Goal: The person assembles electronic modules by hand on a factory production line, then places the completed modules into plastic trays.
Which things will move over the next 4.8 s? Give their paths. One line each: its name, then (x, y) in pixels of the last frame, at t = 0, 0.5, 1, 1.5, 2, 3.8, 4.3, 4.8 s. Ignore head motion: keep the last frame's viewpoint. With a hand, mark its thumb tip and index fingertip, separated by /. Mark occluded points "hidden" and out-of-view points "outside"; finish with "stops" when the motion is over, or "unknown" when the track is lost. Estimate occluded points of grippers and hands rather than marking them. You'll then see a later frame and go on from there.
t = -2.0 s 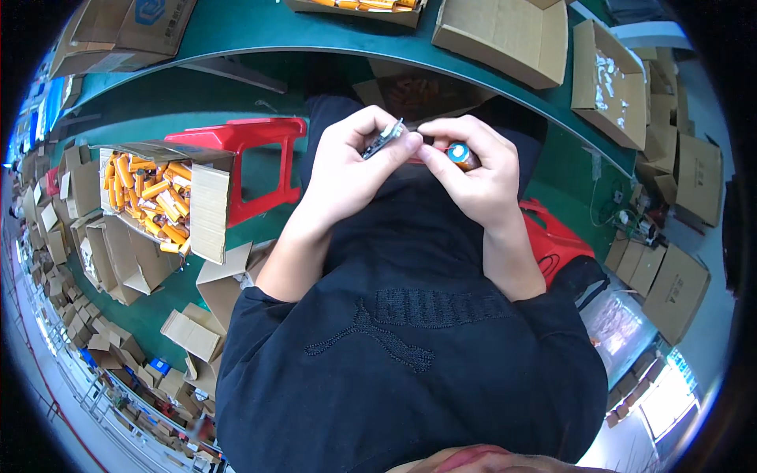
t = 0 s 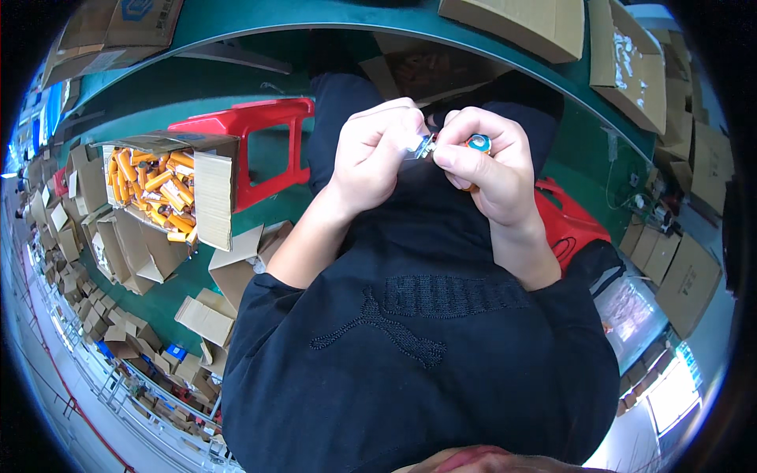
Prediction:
small black circuit board: (420, 147) (419, 147) (420, 151) (414, 147) (415, 157) (408, 128) (374, 98) (373, 94)
orange battery with wire lead: (477, 150) (474, 150) (464, 155) (470, 147) (477, 163) hidden (455, 86) hidden
left hand: (416, 122)/(426, 147) (415, 128)/(422, 146) (415, 132)/(418, 151) (418, 122)/(420, 163) (427, 125)/(425, 172) (399, 94)/(402, 133) (349, 69)/(382, 110) (366, 92)/(384, 122)
right hand: (444, 155)/(437, 155) (440, 153)/(436, 153) (439, 148)/(430, 149) (432, 149)/(441, 118) (428, 166)/(448, 145) (453, 153)/(458, 169) (478, 81)/(468, 74) (411, 19)/(404, 15)

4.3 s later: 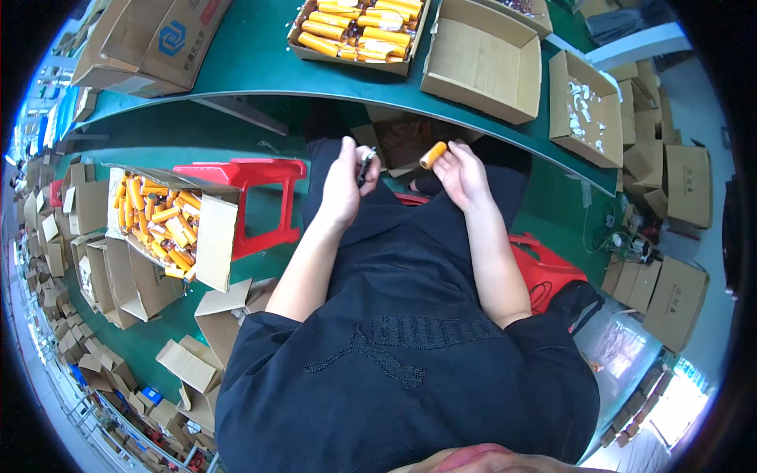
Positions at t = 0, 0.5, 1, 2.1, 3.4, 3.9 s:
small black circuit board: (365, 166) (364, 162) (367, 192) hidden (382, 173) (366, 190)
orange battery with wire lead: hidden hidden hidden (304, 32) (393, 134) hidden
left hand: (346, 140)/(371, 176) (359, 160)/(373, 187) (373, 184)/(381, 206) (364, 185)/(379, 208) (405, 157)/(402, 136) (396, 185)/(396, 170)
right hand: (452, 149)/(444, 143) (398, 101)/(393, 96) (314, 14)/(322, 12) (305, 12)/(302, 6) (441, 121)/(413, 104) (403, 160)/(388, 165)

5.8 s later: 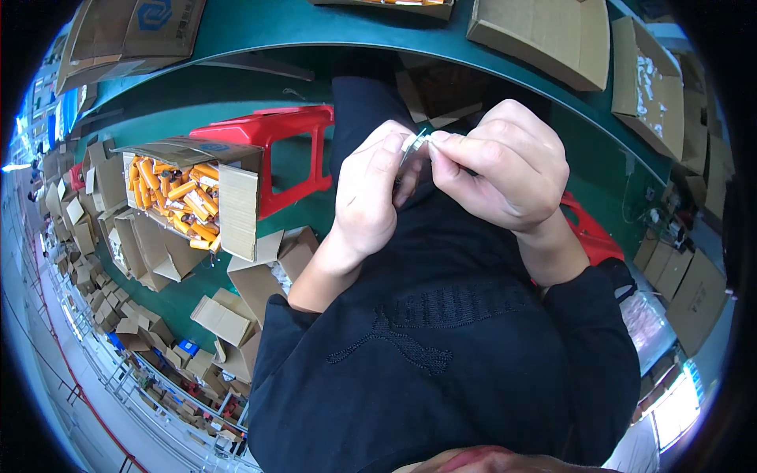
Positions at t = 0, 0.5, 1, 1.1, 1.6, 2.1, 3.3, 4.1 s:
small black circuit board: (409, 150) (409, 149) (410, 144) (409, 144) (400, 155) (404, 154) (403, 178) (411, 189)
orange battery with wire lead: hidden hidden hidden hidden hidden (462, 153) (435, 188) (472, 192)
left hand: (393, 137)/(428, 155) (392, 135)/(425, 155) (394, 136)/(424, 162) (392, 135)/(422, 164) (387, 140)/(408, 183) (392, 129)/(414, 173) (444, 212)/(433, 175) (394, 197)/(428, 193)

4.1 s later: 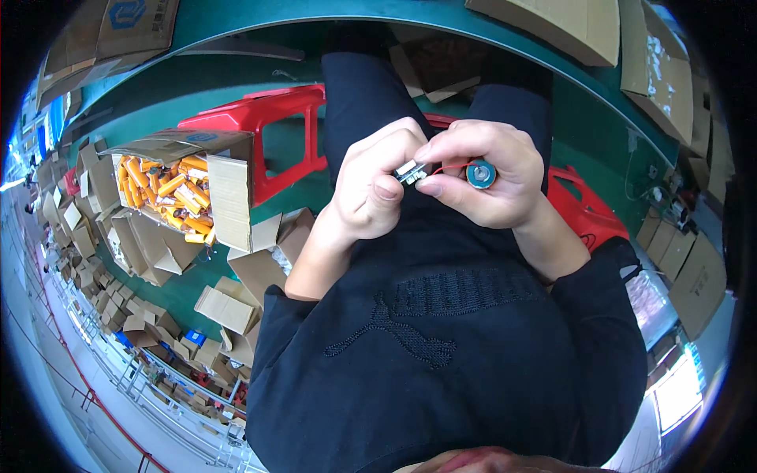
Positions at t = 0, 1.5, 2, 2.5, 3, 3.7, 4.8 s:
small black circuit board: (410, 173) (397, 180) (403, 176) (411, 174) (413, 198) (430, 157) (467, 126)
orange battery with wire lead: (479, 174) (479, 185) (485, 185) (477, 175) (480, 203) (479, 152) hidden
left hand: (391, 185)/(429, 174) (402, 213)/(418, 164) (418, 194)/(422, 174) (405, 177)/(424, 184) (401, 197)/(423, 211) (441, 175)/(437, 153) (460, 130)/(461, 139)
right hand: (422, 188)/(425, 158) (427, 194)/(423, 183) (432, 192)/(428, 182) (420, 194)/(422, 175) (419, 205)/(424, 186) (462, 167)/(456, 141) (502, 153)/(489, 149)

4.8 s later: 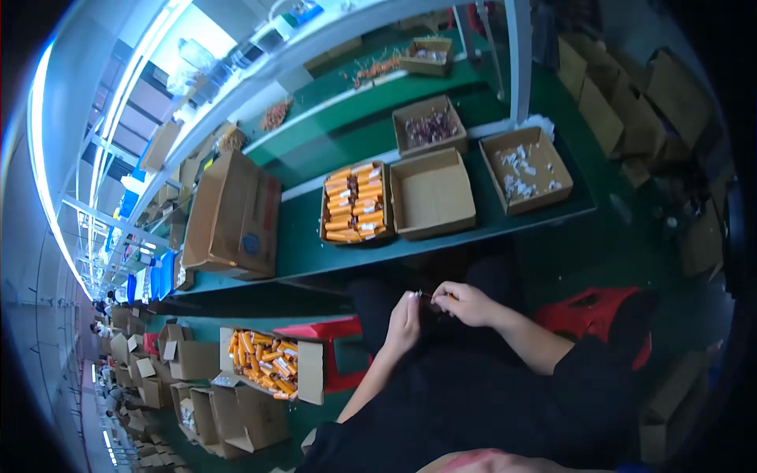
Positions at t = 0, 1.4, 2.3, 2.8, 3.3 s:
small black circuit board: (419, 296) hidden (330, 281) (385, 301) (382, 303)
orange battery with wire lead: hidden (338, 222) (352, 265) (406, 292) (415, 294)
left hand: (413, 298)/(420, 304) (330, 225)/(328, 220) (337, 276)/(343, 261) (394, 297)/(407, 297) (399, 296)/(400, 294)
right hand: (440, 300)/(436, 302) (429, 284)/(428, 288) (404, 295)/(396, 276) (414, 303)/(402, 290) (412, 300)/(409, 290)

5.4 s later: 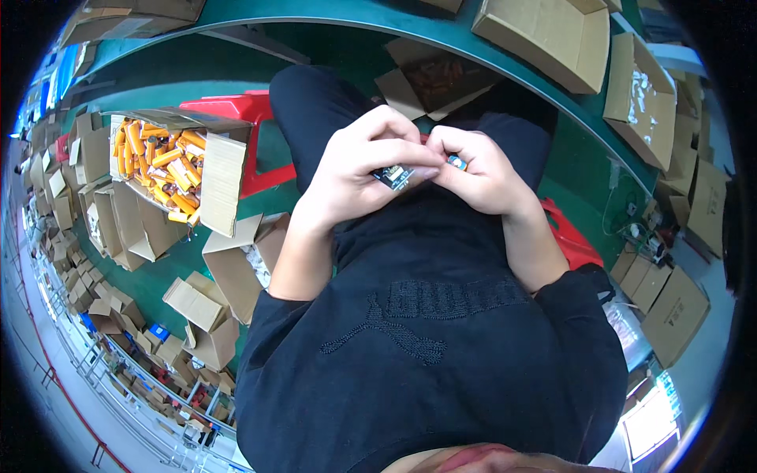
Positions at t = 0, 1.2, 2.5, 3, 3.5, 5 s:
small black circuit board: (394, 176) (392, 156) hidden (416, 174) (425, 180) (401, 149)
orange battery with wire lead: (455, 163) (466, 164) (454, 180) (456, 185) (461, 201) (452, 172)
left hand: (428, 168)/(434, 157) (361, 148)/(419, 153) unknown
right hand: (430, 171)/(430, 166) (446, 159)/(447, 153) (427, 177)/(429, 177) (435, 168)/(433, 173) (443, 167)/(441, 178) (436, 160)/(432, 153)

